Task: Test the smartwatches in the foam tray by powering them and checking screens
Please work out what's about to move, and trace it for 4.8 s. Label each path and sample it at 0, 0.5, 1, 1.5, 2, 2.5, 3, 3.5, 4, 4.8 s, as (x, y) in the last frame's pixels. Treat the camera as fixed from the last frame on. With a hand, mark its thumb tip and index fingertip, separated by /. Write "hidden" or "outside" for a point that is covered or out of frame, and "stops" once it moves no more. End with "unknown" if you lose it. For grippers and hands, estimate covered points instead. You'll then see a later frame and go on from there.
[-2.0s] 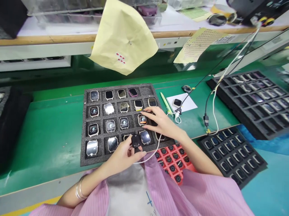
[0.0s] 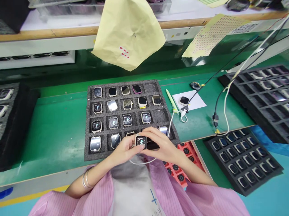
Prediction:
black charging puck with white cable: hidden (141, 138) (151, 144) (152, 141) hidden hidden hidden hidden hidden (148, 144)
silver smartwatch: (141, 142) (154, 128) (159, 114) stops
silver smartwatch: (163, 130) (163, 130) (169, 138) (172, 137) (150, 141) (149, 145) (150, 146) (151, 147) (152, 148) (167, 135)
left hand: (147, 144)/(144, 145) (150, 151)/(148, 144) (158, 154)/(154, 147) (162, 157)/(158, 146) (156, 145)/(151, 145) (156, 149)/(155, 148) (155, 150)/(155, 147) (156, 151)/(155, 148) (156, 152)/(155, 149) (155, 157)/(154, 148)
right hand: (141, 149)/(138, 135) (154, 134)/(153, 120) (169, 143)/(165, 134) (167, 146)/(167, 133) (151, 145)/(149, 136) (149, 152)/(148, 138) (149, 154)/(148, 140) (150, 155)/(149, 141) (151, 156)/(150, 142) (167, 140)/(166, 128)

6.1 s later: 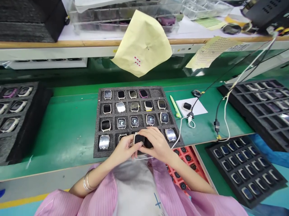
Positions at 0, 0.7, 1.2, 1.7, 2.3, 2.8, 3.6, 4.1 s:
silver smartwatch: (139, 140) (142, 141) (142, 142) (143, 142) (159, 134) (157, 132) stops
silver smartwatch: (143, 138) (143, 138) (143, 138) (143, 138) (143, 138) (146, 135) (132, 140) (133, 142)
left hand: (145, 142)/(141, 145) (147, 142)/(143, 145) (146, 143)/(145, 143) (147, 144)/(145, 145) (138, 148)/(137, 144) (139, 151)/(138, 144) (138, 143)/(136, 145) (137, 145)/(134, 147)
right hand: (138, 144)/(137, 135) (140, 149)/(141, 134) (140, 150)/(141, 135) (140, 151)/(141, 136) (156, 141)/(154, 128) (143, 142)/(141, 132) (134, 145)/(129, 134) (134, 147)/(130, 134)

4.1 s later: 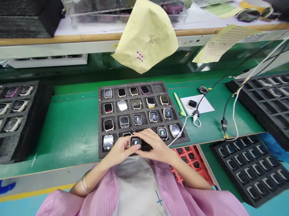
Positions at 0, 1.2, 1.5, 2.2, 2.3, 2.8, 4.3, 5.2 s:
silver smartwatch: (135, 143) hidden hidden (144, 132) stops
silver smartwatch: (126, 135) (126, 135) (128, 137) (116, 147) (116, 148) (118, 145) (128, 136) (127, 133)
silver smartwatch: (108, 142) (108, 142) (108, 142) (108, 142) (108, 142) (108, 142) (108, 142) (108, 148)
left hand: (140, 145)/(137, 147) (125, 155)/(124, 152) (121, 157)/(121, 147) (120, 148)/(122, 148) (120, 148)/(121, 149) (122, 145)/(123, 146) (124, 160)/(125, 148) (107, 166)/(111, 147)
right hand: (136, 148)/(133, 134) (135, 143)/(132, 134) (129, 143)/(127, 134) (119, 151)/(111, 141) (119, 152)/(112, 141) (120, 151)/(114, 139) (125, 144)/(123, 133) (109, 152)/(104, 141)

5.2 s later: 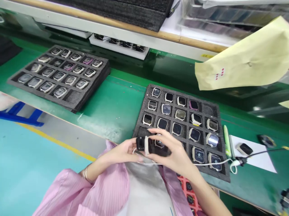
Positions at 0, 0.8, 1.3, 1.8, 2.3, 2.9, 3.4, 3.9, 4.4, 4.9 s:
black charging puck with white cable: (140, 143) hidden hidden hidden (134, 147) (126, 147) (279, 178) stops
silver smartwatch: (159, 142) (159, 142) (159, 142) (159, 142) (159, 142) (159, 142) (159, 142) (159, 142) (161, 138) (178, 138)
silver smartwatch: (149, 146) (143, 145) (143, 145) (142, 145) (146, 145) (141, 140) (141, 140) (141, 140) (148, 133) (159, 133)
left hand: (145, 161)/(149, 146) (149, 147)/(148, 148) (149, 147)/(148, 148) (148, 148)/(147, 148) (146, 160)/(146, 148) (147, 160)/(151, 155) (129, 144)/(132, 139) (139, 138)/(141, 137) (149, 135)/(147, 131) (166, 130)/(163, 127)
right hand: (148, 149)/(148, 138) (140, 151)/(142, 140) (141, 152)/(142, 139) (141, 153)/(141, 138) (143, 151)/(145, 136) (148, 166)/(145, 155) outside (179, 155)/(176, 152) (161, 139)/(164, 131) (183, 137)/(177, 128)

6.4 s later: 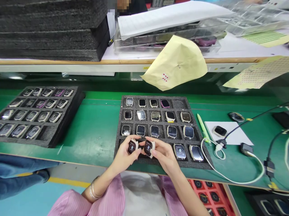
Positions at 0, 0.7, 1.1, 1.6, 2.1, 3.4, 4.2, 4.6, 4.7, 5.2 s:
silver smartwatch: hidden hidden hidden hidden hidden (158, 151) (153, 147) (153, 153) stops
silver smartwatch: (149, 148) (150, 149) (151, 150) (151, 149) (152, 147) (141, 149) stops
silver smartwatch: (133, 147) (132, 148) (132, 149) (131, 146) (131, 147) (128, 145) (127, 148) (130, 151) stops
left hand: (140, 149)/(140, 139) (139, 150)/(139, 140) (138, 151)/(139, 139) (139, 151)/(136, 136) (130, 148)/(135, 135) (132, 146)/(133, 134) (135, 149)/(134, 138) (139, 154)/(138, 141) (139, 154)/(139, 140) (139, 155)/(141, 144)
right hand: (151, 150)/(146, 138) (151, 152)/(147, 138) (152, 152)/(148, 140) (153, 152)/(148, 138) (155, 146)/(149, 133) (157, 149)/(157, 146) (158, 148)/(152, 134) (158, 154)/(151, 141) (159, 153)/(151, 140) (155, 154)/(150, 141)

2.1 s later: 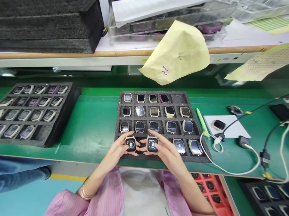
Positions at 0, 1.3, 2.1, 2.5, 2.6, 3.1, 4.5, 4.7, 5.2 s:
silver smartwatch: hidden (158, 146) (153, 143) (154, 149) (153, 148) (152, 148) (156, 153) (159, 159) (156, 145)
silver smartwatch: (152, 144) (140, 147) stops
silver smartwatch: (131, 144) (127, 142) (126, 145) (130, 148) (130, 148) (132, 148) (130, 152) (130, 155) (132, 145)
left hand: (129, 145)/(134, 131) (132, 143)/(132, 131) (134, 146)/(133, 135) (139, 151)/(138, 138) (139, 151)/(138, 137) (139, 152)/(140, 141) (138, 155)/(138, 146) (138, 156)/(138, 147) (132, 146)/(136, 133)
right hand: (155, 143)/(149, 130) (157, 145)/(157, 141) (158, 144)/(152, 130) (158, 151)/(151, 137) (159, 150)/(151, 137) (155, 151)/(150, 138) (160, 157)/(154, 143) (163, 162)/(156, 147) (158, 147)/(153, 131)

